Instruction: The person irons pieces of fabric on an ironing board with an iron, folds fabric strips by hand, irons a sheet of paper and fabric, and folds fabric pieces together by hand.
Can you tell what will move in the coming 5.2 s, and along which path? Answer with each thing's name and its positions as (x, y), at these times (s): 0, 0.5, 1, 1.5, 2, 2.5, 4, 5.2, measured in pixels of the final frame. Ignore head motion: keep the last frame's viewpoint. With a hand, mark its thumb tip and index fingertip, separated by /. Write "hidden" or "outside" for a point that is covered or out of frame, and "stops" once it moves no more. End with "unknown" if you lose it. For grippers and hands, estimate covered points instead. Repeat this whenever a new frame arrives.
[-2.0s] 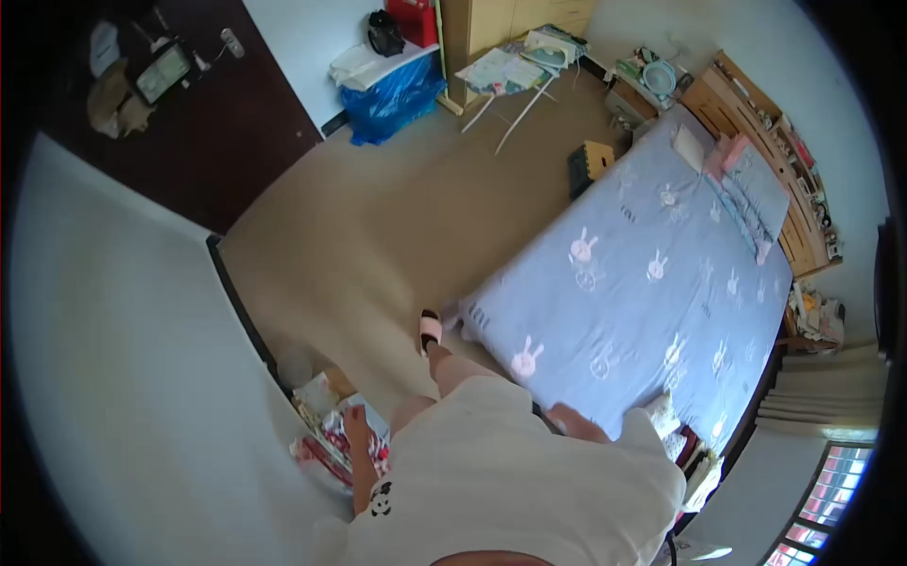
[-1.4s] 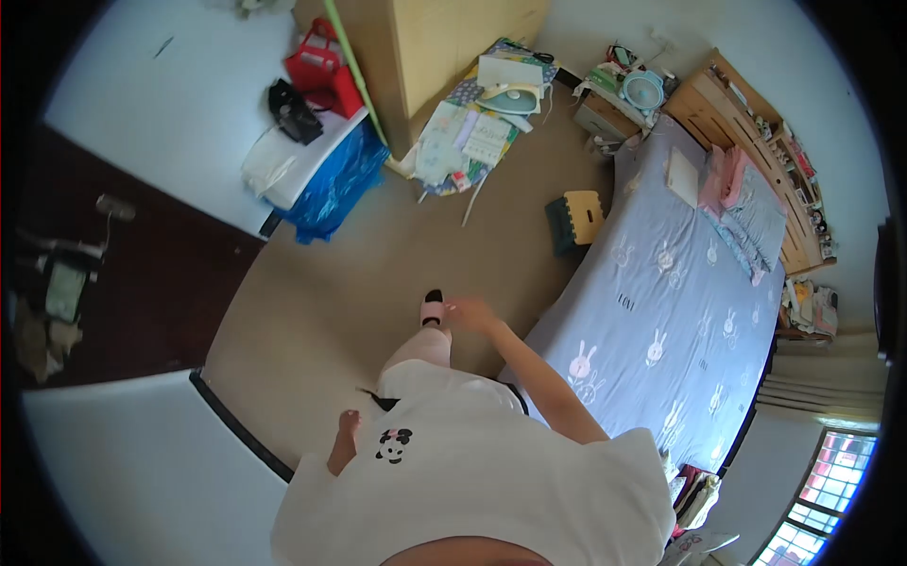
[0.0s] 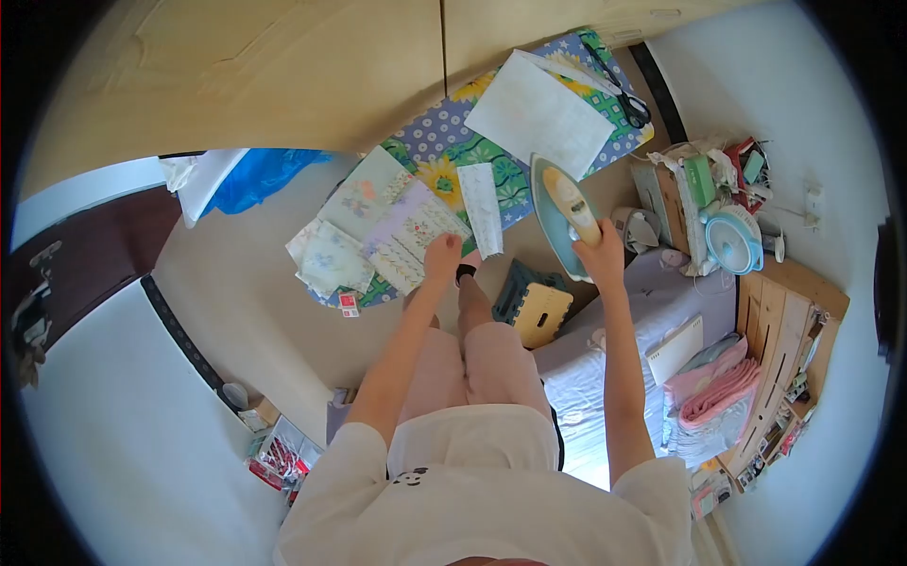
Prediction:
green and cream iron: (564, 215) (583, 275) (579, 265) (571, 266) (526, 237) (485, 204) (490, 187) (500, 187)
wide white fabric strip with leaf pattern: (480, 208) (484, 188) (503, 205) (499, 201) (448, 147) stops
large white sheet of paper: (540, 116) (540, 116) (540, 116) (540, 116) (540, 116) (540, 116) (540, 116) (562, 131)
left hand: (460, 238)/(455, 243) (478, 200)/(473, 204) (481, 211)/(475, 213) (460, 179)/(456, 181) (411, 168)/(411, 160) (424, 256)/(428, 244) (433, 268)/(434, 249) (580, 126)/(571, 103)
right hand: (576, 243)/(589, 228) (593, 296)/(604, 286) (588, 290)/(599, 279) (580, 290)/(593, 276) (537, 255)/(550, 238) (490, 212)/(505, 195) (482, 201)/(499, 191) (612, 98)/(621, 77)

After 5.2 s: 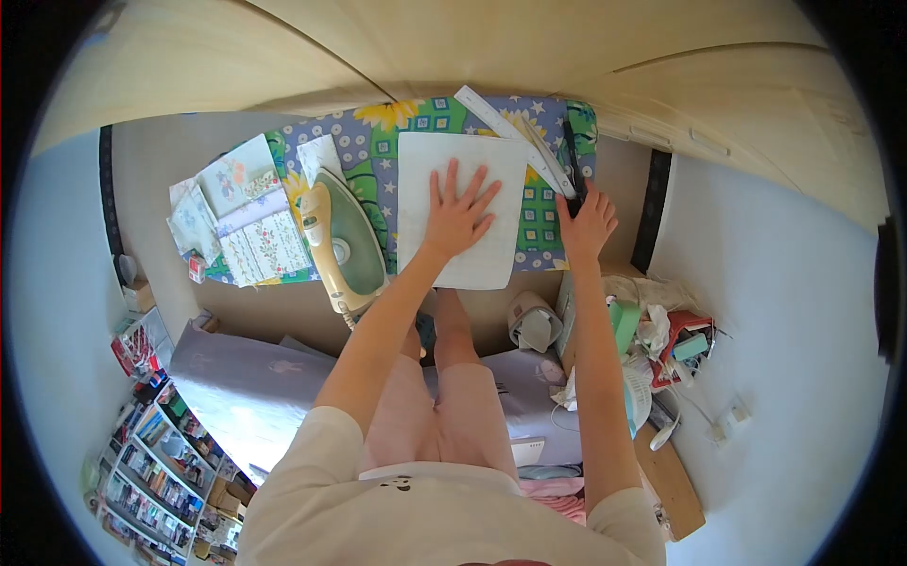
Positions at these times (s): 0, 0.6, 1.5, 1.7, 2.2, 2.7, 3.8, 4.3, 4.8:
green and cream iron: (342, 241) (342, 241) (342, 241) (342, 241) (342, 239) (315, 259) (430, 202) stops
wide white fabric strip with leaf pattern: (319, 160) (319, 160) (319, 160) (319, 160) (319, 160) (319, 160) (332, 189) stops
large white sheet of paper: (459, 209) (457, 209) (453, 207) (452, 196) (451, 195) (441, 194) stops
left hand: (490, 213)/(496, 182) (480, 178)/(474, 146) (482, 224)/(477, 191) (471, 214)/(467, 181) (337, 248)/(312, 246) (310, 254)/(309, 257) (331, 223)/(321, 227) (326, 245)/(320, 245) (331, 262)/(318, 247)
right hand: (559, 200)/(588, 182) (487, 173)/(491, 142) (486, 174)/(490, 142) (482, 196)/(480, 165) (480, 220)/(484, 187) (478, 217)/(481, 181) (437, 266)/(451, 225) (356, 235)/(367, 219) (356, 232)/(365, 228)

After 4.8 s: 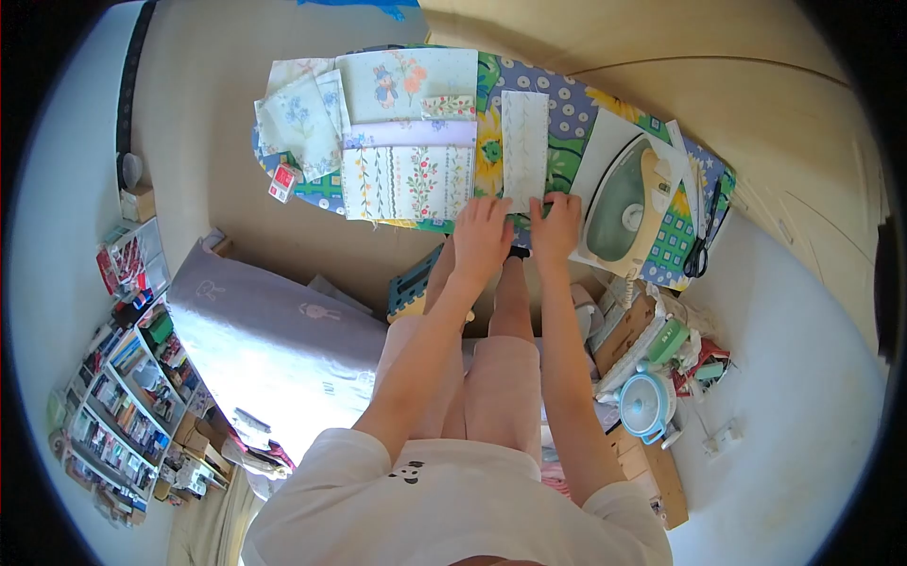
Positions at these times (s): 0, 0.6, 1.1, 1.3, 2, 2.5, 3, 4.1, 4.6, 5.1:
wide white fabric strip with leaf pattern: (524, 150) (475, 203) (425, 197) (403, 194) (392, 191) (392, 189) (393, 189) (377, 184) (368, 184) (368, 184)
left hand: (507, 226)/(506, 206) (452, 199)/(448, 188) (372, 188)/(368, 187) (356, 189)/(351, 188) (340, 192)/(335, 192) (347, 199)/(338, 195) (351, 200)/(343, 195) (394, 203)/(389, 177) (419, 204)/(400, 172) (419, 203)/(402, 171)
right hand: (537, 203)/(548, 202) (511, 208)/(539, 185) (485, 197)/(495, 197) (466, 195)/(482, 199) (457, 191)/(474, 196) (460, 190)/(476, 196) (465, 187)/(480, 193) (446, 197)/(455, 175) (427, 210)/(443, 175) (427, 209)/(443, 174)

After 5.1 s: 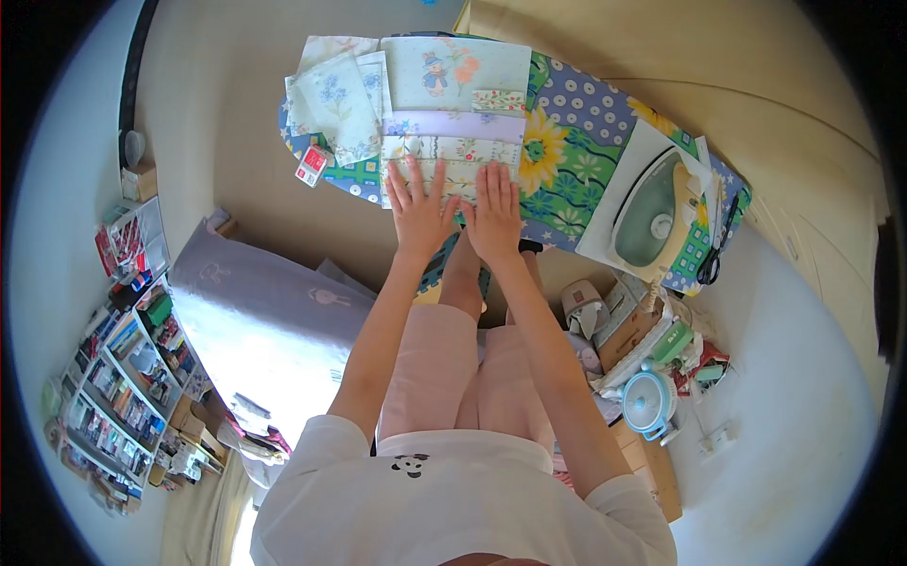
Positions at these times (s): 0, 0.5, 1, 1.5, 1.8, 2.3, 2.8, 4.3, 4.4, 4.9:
wide white fabric strip with leaf pattern: (456, 184) (456, 184) (456, 184) (456, 184) (456, 184) (456, 184) (456, 184) (437, 171) (436, 166) (554, 114)
narrow red floral fabric strip: (499, 100) (495, 100) (461, 208) (452, 213) (447, 191) (447, 185) (447, 182) (434, 195) (434, 187) (451, 169)
left hand: (456, 196)/(442, 162) (460, 223)/(448, 189) (467, 211)/(462, 174) (401, 218)/(404, 208) (383, 190)/(377, 178) (382, 184)/(372, 175) (383, 183)/(373, 174) (383, 200)/(380, 198) (382, 198)/(378, 193) (379, 184)/(379, 176)
right hand: (463, 202)/(483, 168) (498, 114)/(500, 80) (462, 217)/(468, 199) (501, 219)/(500, 208) (501, 193)/(508, 188) (507, 186)/(514, 185) (508, 184)/(519, 182) (467, 175)/(474, 166) (472, 167)/(480, 159) (572, 149)/(581, 139)

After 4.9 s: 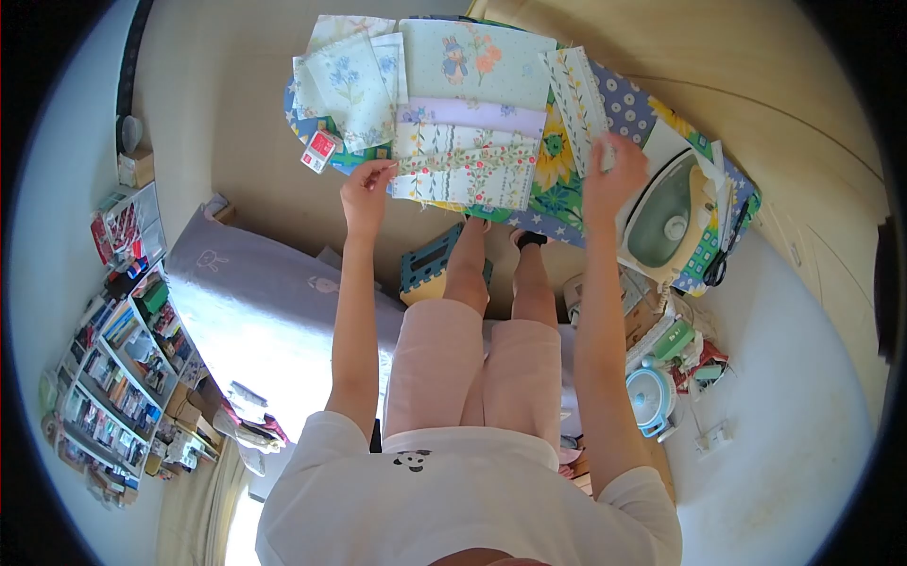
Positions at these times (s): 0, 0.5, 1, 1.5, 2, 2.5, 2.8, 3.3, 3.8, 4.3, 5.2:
narrow red floral fabric strip: (465, 158) (451, 168) (456, 176) (457, 175) (458, 175) (459, 174) (460, 175) (471, 181) (467, 177) (467, 176) (482, 193)
left hand: (389, 171)/(389, 163) (386, 169)/(389, 162) (389, 172)/(387, 168) (391, 171)/(387, 169) (392, 170)/(388, 169) (392, 171)/(389, 169) (393, 171)/(388, 169) (470, 205)/(472, 171) (463, 204)/(466, 171) (434, 190)/(439, 164) (436, 204)/(447, 187)
right hand: (592, 145)/(603, 136) (496, 179)/(495, 160) (513, 180)/(519, 181) (521, 182)/(532, 186) (521, 181)/(532, 186) (523, 179)/(534, 184) (523, 179)/(533, 186) (474, 214)/(479, 179) (470, 218)/(478, 178) (497, 202)/(503, 171) (528, 206)/(530, 196)

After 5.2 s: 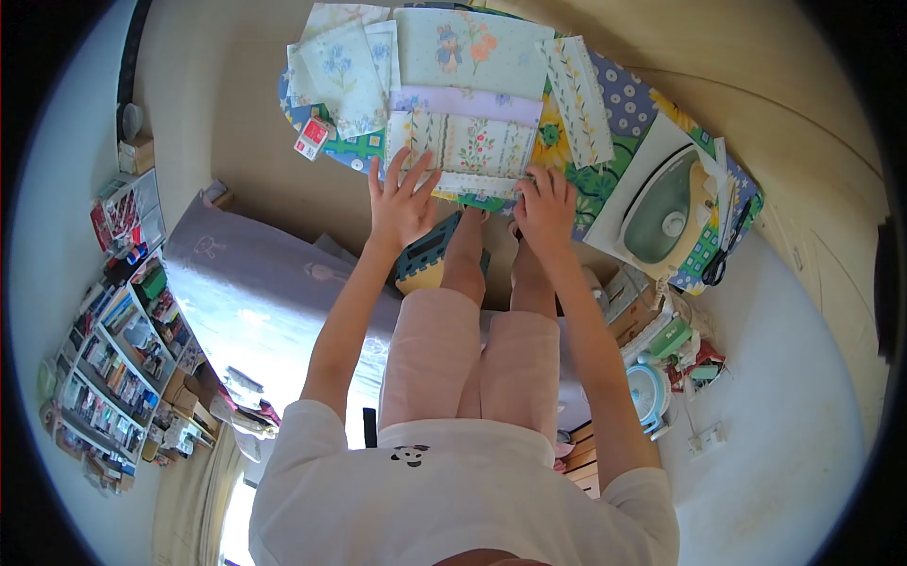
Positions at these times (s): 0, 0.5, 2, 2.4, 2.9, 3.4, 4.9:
narrow red floral fabric strip: (475, 183) (479, 186) (470, 191) (469, 200) (461, 200) (466, 201) (463, 190)
left hand: (428, 193)/(439, 176) (463, 183)/(462, 176) (461, 186)/(463, 182) (437, 192)/(440, 185) (426, 193)/(434, 188) (428, 196)/(435, 188) (405, 185)/(405, 184)
right hand: (522, 196)/(524, 186) (502, 186)/(505, 178) (481, 193)/(487, 187) (497, 199)/(499, 198) (499, 202)/(499, 201) (499, 203)/(501, 201) (514, 191)/(518, 185)

